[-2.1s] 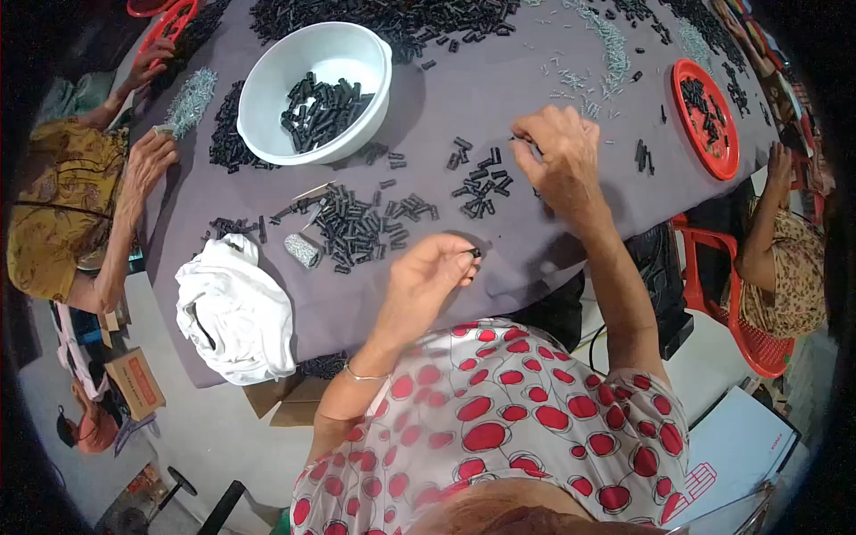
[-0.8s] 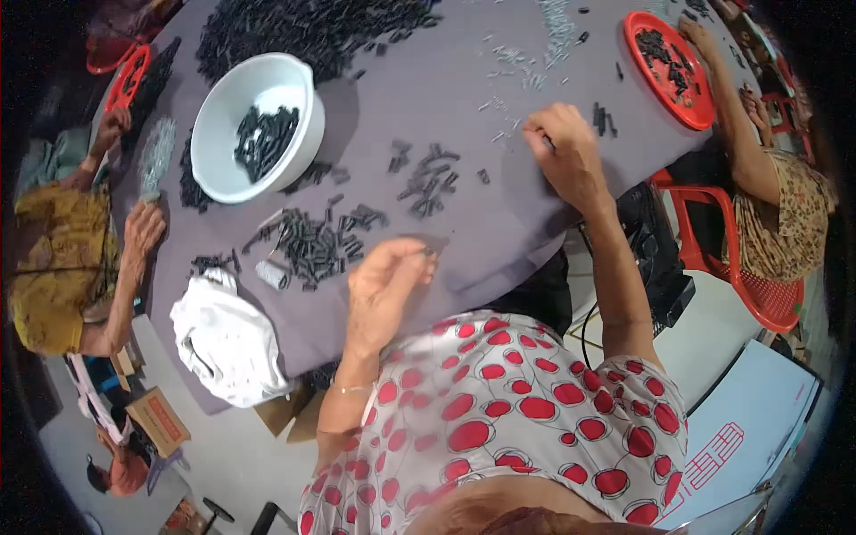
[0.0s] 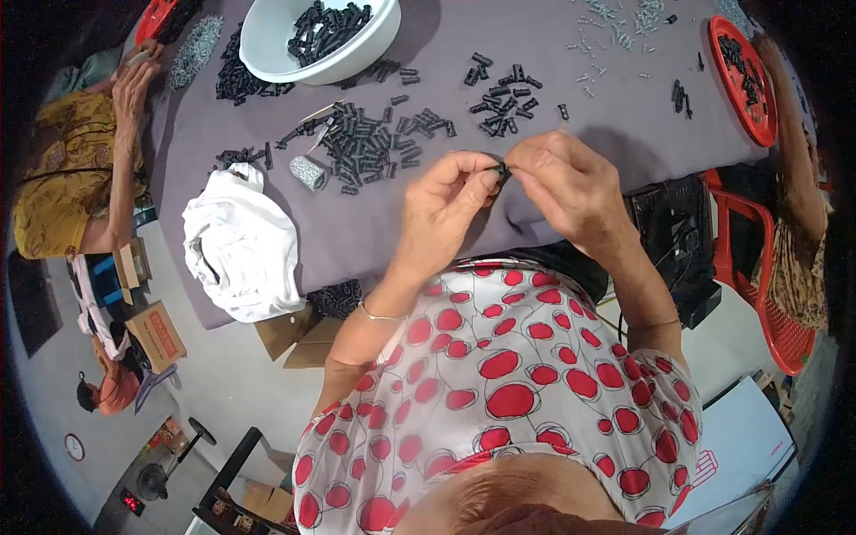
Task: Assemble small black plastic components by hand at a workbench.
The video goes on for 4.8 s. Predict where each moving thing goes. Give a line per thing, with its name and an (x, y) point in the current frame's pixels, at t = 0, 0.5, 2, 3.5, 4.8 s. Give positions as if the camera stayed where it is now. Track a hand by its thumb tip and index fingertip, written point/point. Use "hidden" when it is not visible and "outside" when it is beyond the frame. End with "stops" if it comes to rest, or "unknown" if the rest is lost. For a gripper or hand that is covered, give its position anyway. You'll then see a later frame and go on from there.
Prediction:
black plastic tube piece: (500, 170) (501, 173) (497, 173) (497, 160) (485, 163)
short black plastic cap: hidden hidden (523, 71) (507, 153) (494, 164)
right hand: (523, 179)/(514, 158) (521, 183)/(509, 150) (531, 83)/(522, 62) (515, 159)/(512, 147) (502, 169)/(507, 152)

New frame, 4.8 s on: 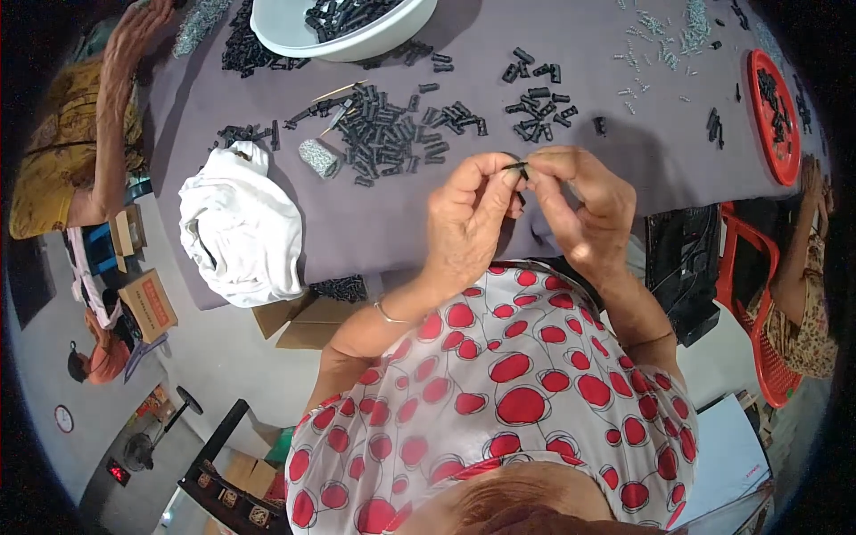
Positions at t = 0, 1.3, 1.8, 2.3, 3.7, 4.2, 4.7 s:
black plastic tube piece: (515, 167) (531, 167) (532, 184) (531, 178) hidden hidden hidden
black plastic tube piece: hidden hidden hidden hidden (566, 99) (539, 195) (526, 200)
left hand: (510, 174)/(517, 168) (519, 175)/(527, 173) (517, 174)/(524, 176) (503, 166)/(509, 169) (420, 65)/(413, 57) (522, 180)/(525, 179) (510, 192)/(520, 185)
right hand: (533, 177)/(542, 161) (528, 191)/(538, 152) (523, 197)/(534, 160) (523, 186)/(541, 172) (563, 117)/(569, 91) (548, 203)/(549, 177) (538, 211)/(537, 183)

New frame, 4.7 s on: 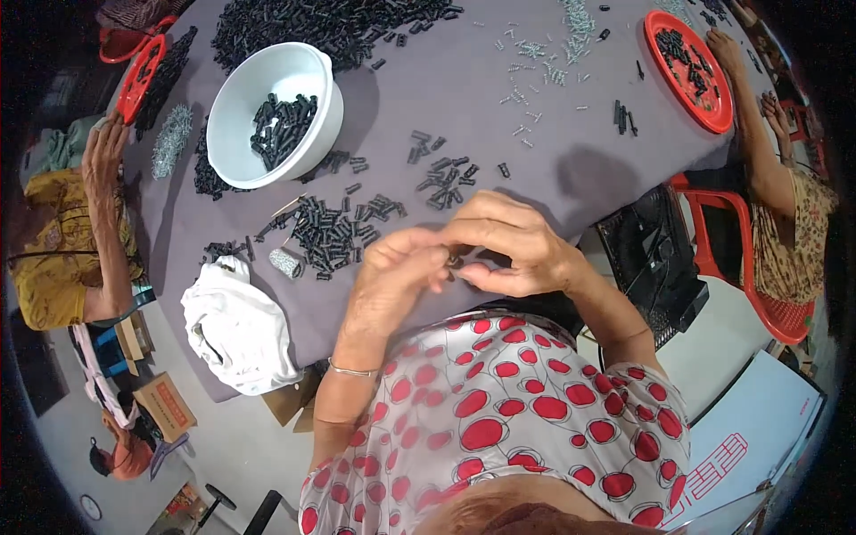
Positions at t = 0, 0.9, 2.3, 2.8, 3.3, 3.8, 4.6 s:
black plastic tube piece: (453, 259) (450, 243) (442, 241) (444, 241) (442, 220) (465, 212) (461, 210)
small metal spring: hidden hidden hidden (512, 144) (499, 164) (468, 212) (465, 207)
left hand: (439, 256)/(447, 248) (442, 251)/(446, 240) (436, 248)/(437, 236) (437, 249)/(439, 236) (433, 231)/(430, 214) (460, 228)/(451, 211) (457, 221)/(452, 218)
right hand: (467, 265)/(451, 244) (541, 148)/(543, 143) (543, 151)/(544, 142) (521, 148)/(517, 140) (512, 167)/(512, 160) (482, 213)/(478, 202) (471, 206)/(467, 195)

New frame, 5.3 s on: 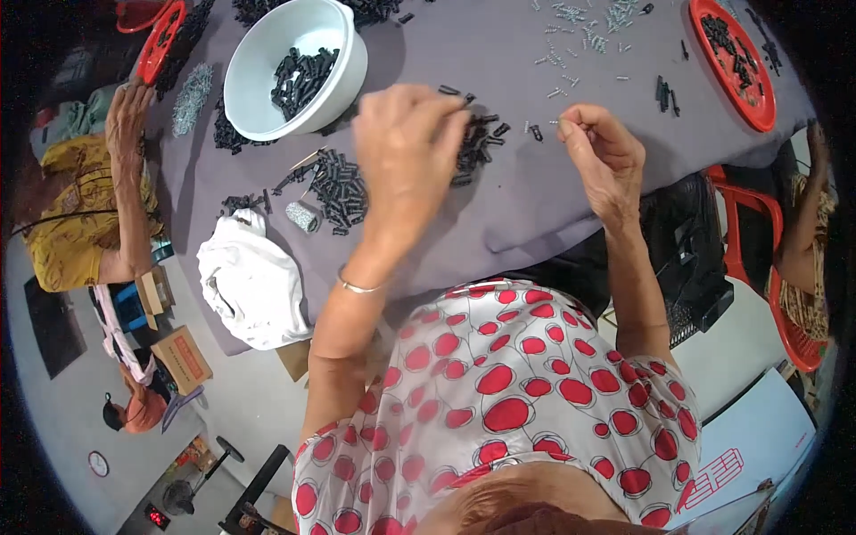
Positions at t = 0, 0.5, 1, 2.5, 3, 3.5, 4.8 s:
black plastic tube piece: hidden (467, 179) (478, 190) (479, 218) (481, 211) (484, 203) (482, 205)
short black plastic cap: (536, 132) (536, 132) (536, 132) (537, 129) (514, 159) (487, 193) (487, 202)
small metal spring: (555, 123) (554, 127) (499, 182) hidden hidden hidden hidden
left hand: (459, 122)/(453, 110) (457, 193)/(454, 175) (464, 199)/(470, 184) (464, 221)/(474, 213) (467, 216)/(476, 206) (471, 212)/(479, 202) (477, 213)/(478, 205)
right hand: (563, 127)/(563, 121) (562, 129)/(561, 127) (516, 179)/(517, 167) (548, 141)/(546, 120) (552, 140)/(547, 127) (497, 185)/(498, 174) (498, 201)/(502, 190)

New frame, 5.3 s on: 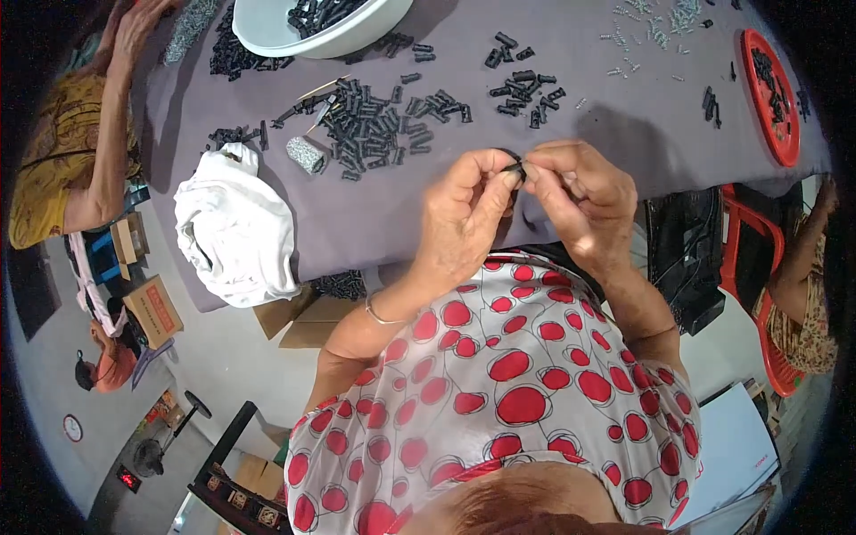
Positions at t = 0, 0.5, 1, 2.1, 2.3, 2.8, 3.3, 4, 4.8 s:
black plastic tube piece: (514, 169) (515, 156) (525, 158) (521, 158) (524, 161) (521, 165) (519, 168) (495, 155) hidden
left hand: (511, 176)/(512, 172) (496, 160)/(512, 158) (506, 158)/(524, 157) (478, 148)/(490, 138) (482, 149)/(495, 148) (513, 176)/(512, 172) (505, 171)/(507, 170) (490, 167)/(487, 156) (419, 78)/(410, 55)
right hand: (533, 175)/(536, 160) (513, 180)/(526, 146) (523, 176)/(532, 142) (520, 163)/(532, 151) (521, 168)/(537, 156) (518, 184)/(536, 179) (537, 142)/(538, 110) (537, 136)/(534, 120) (583, 97)/(580, 80)

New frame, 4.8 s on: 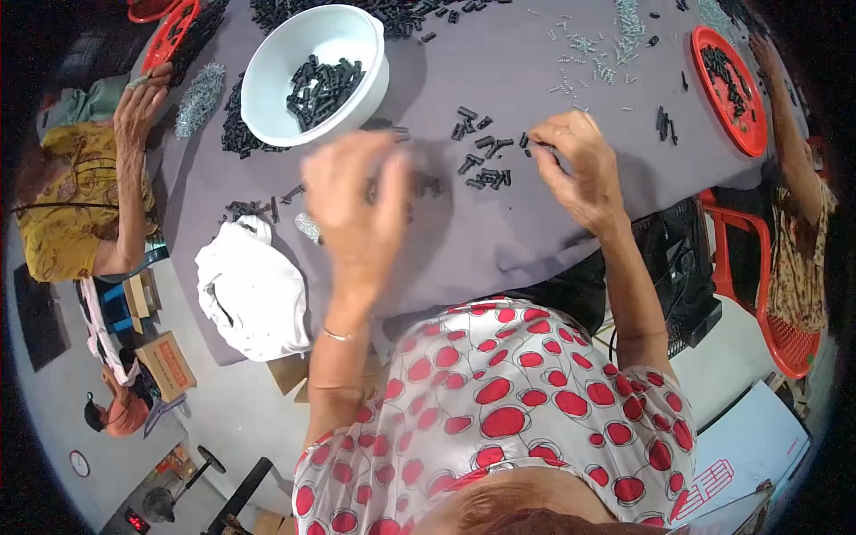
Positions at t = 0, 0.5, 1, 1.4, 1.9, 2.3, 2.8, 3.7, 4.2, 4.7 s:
black plastic tube piece: hidden (482, 135) (478, 217) (482, 223) (482, 228) (476, 236) (474, 236) (479, 216) (480, 229) (480, 221)
left hand: (396, 159)/(386, 141) (473, 234)/(468, 215) (456, 214)/(474, 214) (459, 225)/(471, 212) (466, 230)/(472, 209) (472, 245)/(454, 196) (469, 247)/(447, 188) (469, 228)/(470, 210) (471, 235)/(474, 225) (467, 226)/(476, 222)
right hand: (541, 149)/(535, 135) (490, 138)/(489, 131) (491, 223)/(484, 208) (498, 232)/(495, 216) (494, 236)/(490, 218) (491, 245)/(470, 227) (487, 243)/(472, 229) (504, 213)/(498, 201) (495, 227)/(494, 222) (563, 150)/(557, 136)

